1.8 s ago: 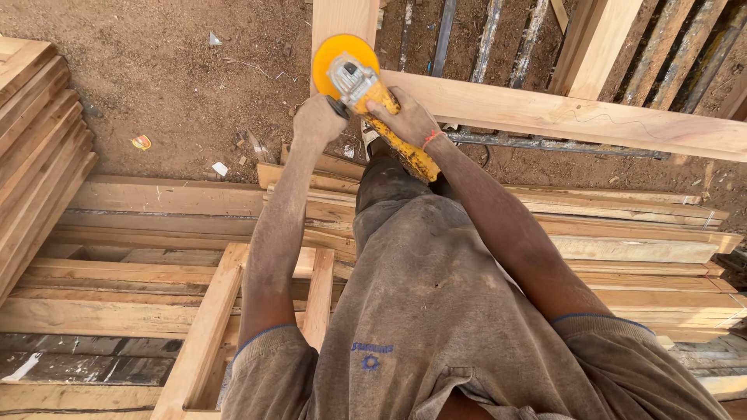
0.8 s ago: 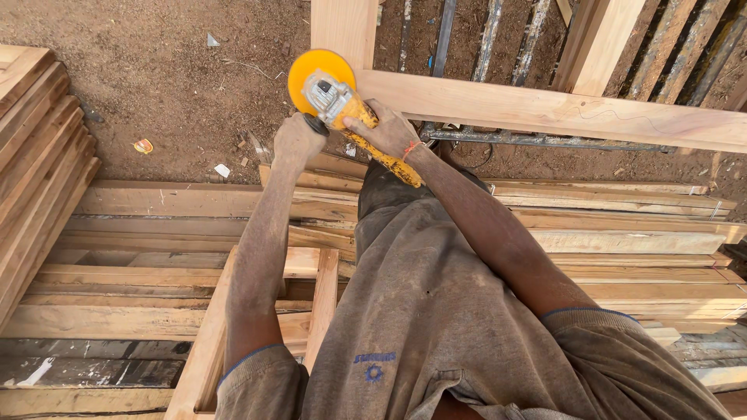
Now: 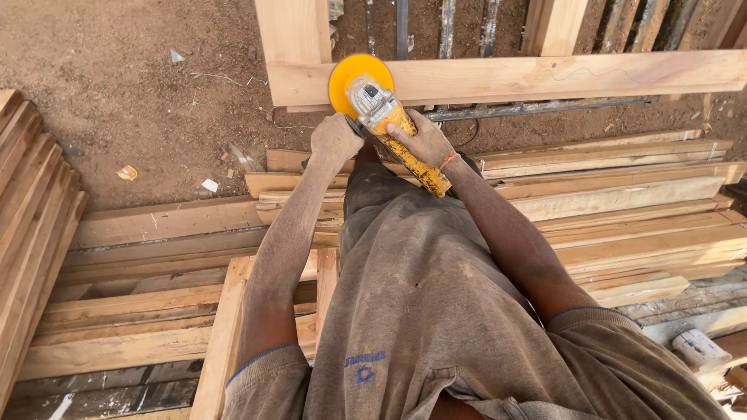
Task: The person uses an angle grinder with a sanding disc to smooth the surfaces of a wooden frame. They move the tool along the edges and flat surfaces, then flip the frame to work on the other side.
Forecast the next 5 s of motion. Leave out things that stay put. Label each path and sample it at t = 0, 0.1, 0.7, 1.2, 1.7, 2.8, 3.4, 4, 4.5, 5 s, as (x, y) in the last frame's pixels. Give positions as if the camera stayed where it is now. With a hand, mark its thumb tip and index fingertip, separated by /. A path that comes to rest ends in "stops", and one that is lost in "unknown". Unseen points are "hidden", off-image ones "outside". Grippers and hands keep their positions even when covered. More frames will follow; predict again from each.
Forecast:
yellow angle grinder with sanding disc: (383, 115) (397, 113) (495, 115) (570, 117) (632, 114) (483, 123) (654, 117) (638, 104) (546, 102) (574, 74)
left hand: (357, 132)/(346, 133) (372, 129)/(359, 132) (463, 125)/(452, 118) (532, 124)/(523, 121) (594, 111)/(589, 106) (461, 142)/(441, 142) (628, 122)/(610, 119) (607, 108)/(593, 106) (530, 114)/(506, 120) (544, 94)/(521, 92)
right hand: (387, 128)/(400, 116) (402, 127)/(414, 117) (503, 127)/(504, 127) (584, 127)/(573, 132) (649, 123)/(629, 127) (505, 139)/(501, 124) (676, 129)/(658, 127) (659, 117)/(643, 113) (569, 119)/(558, 109) (594, 89)/(588, 85)

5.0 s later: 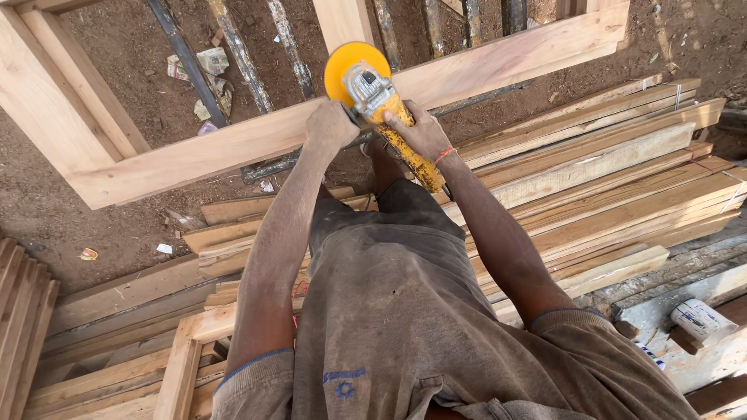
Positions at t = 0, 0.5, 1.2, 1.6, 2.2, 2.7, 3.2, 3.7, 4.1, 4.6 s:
yellow angle grinder with sanding disc: (378, 102) (365, 130) (378, 109) (343, 139) (457, 112) (358, 157) (208, 195) (385, 134) (320, 137) (116, 216)
left hand: (360, 127)/(341, 128) (347, 146)/(333, 152) (358, 130)/(341, 136) (334, 156)/(319, 157) (432, 125)/(418, 127) (333, 173)/(327, 174) (210, 209)/(207, 215) (356, 152)/(351, 147) (304, 164)/(298, 163) (127, 234)/(129, 241)
right hand: (386, 119)/(401, 107) (374, 146)/(387, 135) (389, 130)/(398, 125) (352, 154)/(364, 134) (467, 127)/(473, 117) (364, 172)/(374, 146) (204, 214)/(218, 177) (390, 146)/(404, 123) (322, 159)/(328, 121) (107, 236)/(109, 191)

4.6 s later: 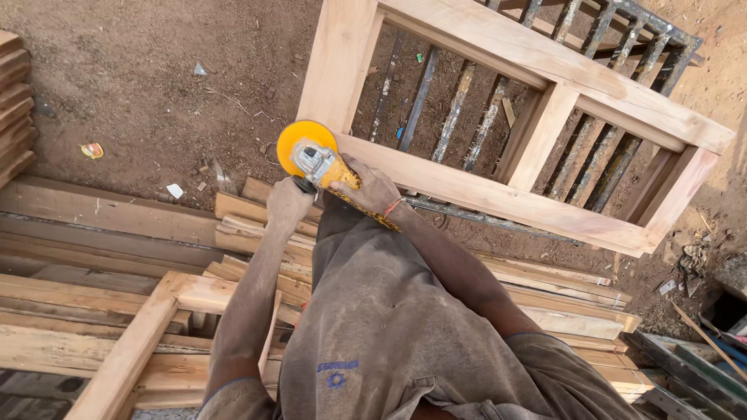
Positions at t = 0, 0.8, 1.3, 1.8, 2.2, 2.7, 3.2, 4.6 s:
yellow angle grinder with sanding disc: (328, 170) (348, 44) (346, 80) (335, 61) (332, 92) (386, 9) (469, 41) (367, 42)
left hand: (316, 186)/(302, 191) (326, 64)/(311, 70) (325, 99)/(313, 107) (313, 84)/(302, 90) (315, 104)/(303, 114) (355, 23)/(338, 17) (430, 50)/(423, 42) (343, 58)/(331, 63)
right hand: (333, 185)/(345, 152) (355, 51)/(373, 31) (350, 90)/(365, 68) (341, 68)/(356, 43) (339, 106)/(355, 82) (390, 14)/(412, 9) (476, 52)/(490, 53) (375, 55)/(393, 38)

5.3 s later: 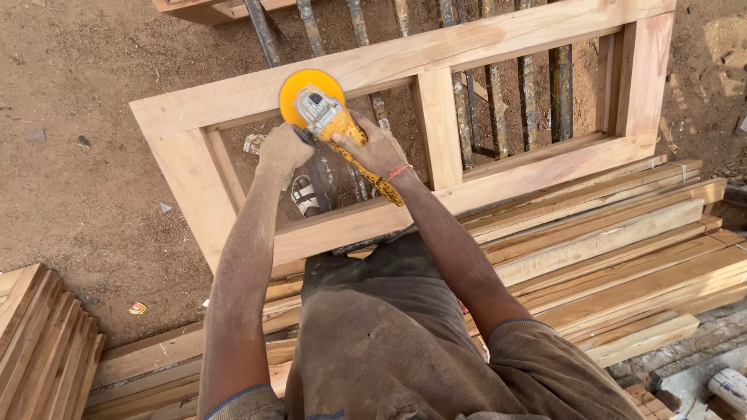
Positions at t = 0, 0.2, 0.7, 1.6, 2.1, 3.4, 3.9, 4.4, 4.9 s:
yellow angle grinder with sanding disc: (330, 119) (414, 102) (517, 83) (461, 74) (557, 55) (552, 66) (672, 29) (641, 24) (633, 31)
left hand: (311, 148)/(300, 152) (384, 125)/(373, 128) (478, 105)/(469, 105) (431, 97)/(420, 108) (515, 77)/(504, 77) (509, 88)/(498, 87) (623, 52)/(610, 49) (591, 50)/(579, 52) (585, 54)/(571, 60)
right hand: (337, 141)/(353, 114) (426, 118)/(437, 95) (533, 91)/(538, 79) (481, 82)/(486, 63) (572, 62)/(572, 58) (571, 73)/(579, 60) (703, 33)/(694, 27) (680, 23)/(670, 13) (668, 32)/(660, 25)

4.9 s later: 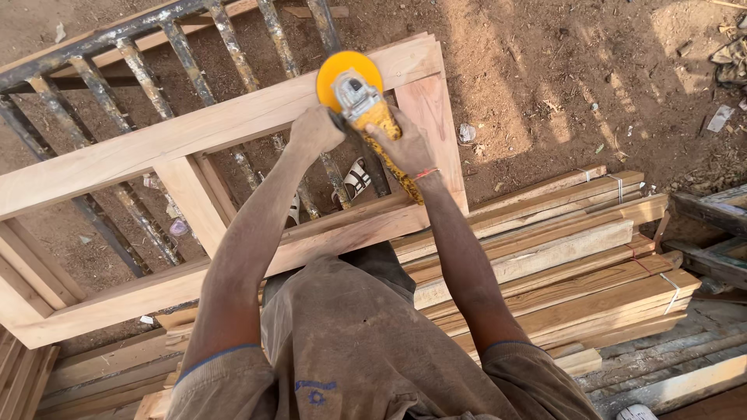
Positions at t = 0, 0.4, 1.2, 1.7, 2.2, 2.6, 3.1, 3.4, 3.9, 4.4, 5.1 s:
yellow angle grinder with sanding disc: (369, 110) (443, 95) (385, 112) (427, 138) (428, 96) (432, 165) (440, 241) (415, 251) (425, 238) (435, 247) (406, 261)
left hand: (337, 130)/(327, 134) (399, 103)/(397, 98) (343, 119)/(335, 112) (389, 142)/(381, 136) (384, 95)/(381, 89) (406, 161)/(387, 155) (409, 231)/(404, 220) (395, 245)/(385, 231) (404, 234)/(390, 228) (414, 244)/(402, 232) (377, 261)/(368, 254)
right hand: (368, 127)/(388, 106) (444, 113)/(454, 109) (390, 129)/(402, 117) (429, 157)/(443, 145) (431, 114)/(448, 109) (435, 180)/(449, 173) (440, 259)/(450, 251) (415, 269)/(430, 256) (430, 258)/(441, 243) (439, 266)/(450, 253) (408, 281)/(420, 264)

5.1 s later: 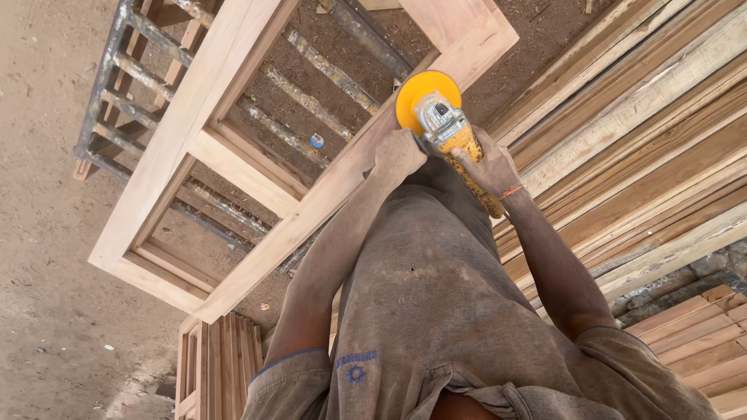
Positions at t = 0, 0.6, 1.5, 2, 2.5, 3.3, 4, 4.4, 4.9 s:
yellow angle grinder with sanding disc: (448, 133) (334, 235) (507, 96) (375, 215) (406, 170) (511, 101) outside (285, 22) (203, 136)
left hand: (419, 150)/(408, 148) (339, 245)/(336, 246) (469, 116)/(462, 113) (374, 233)/(363, 236) (395, 185)/(386, 189) (479, 121)/(468, 122) outside (275, 68)/(272, 67) (213, 158)/(217, 165)
right hand: (451, 152)/(466, 128) (333, 259)/(342, 226) (519, 113)/(524, 104) (380, 236)/(391, 209) (413, 191)/(428, 168) (525, 111)/(538, 100) outside (285, 29)/(317, 7) (194, 150)/(226, 119)

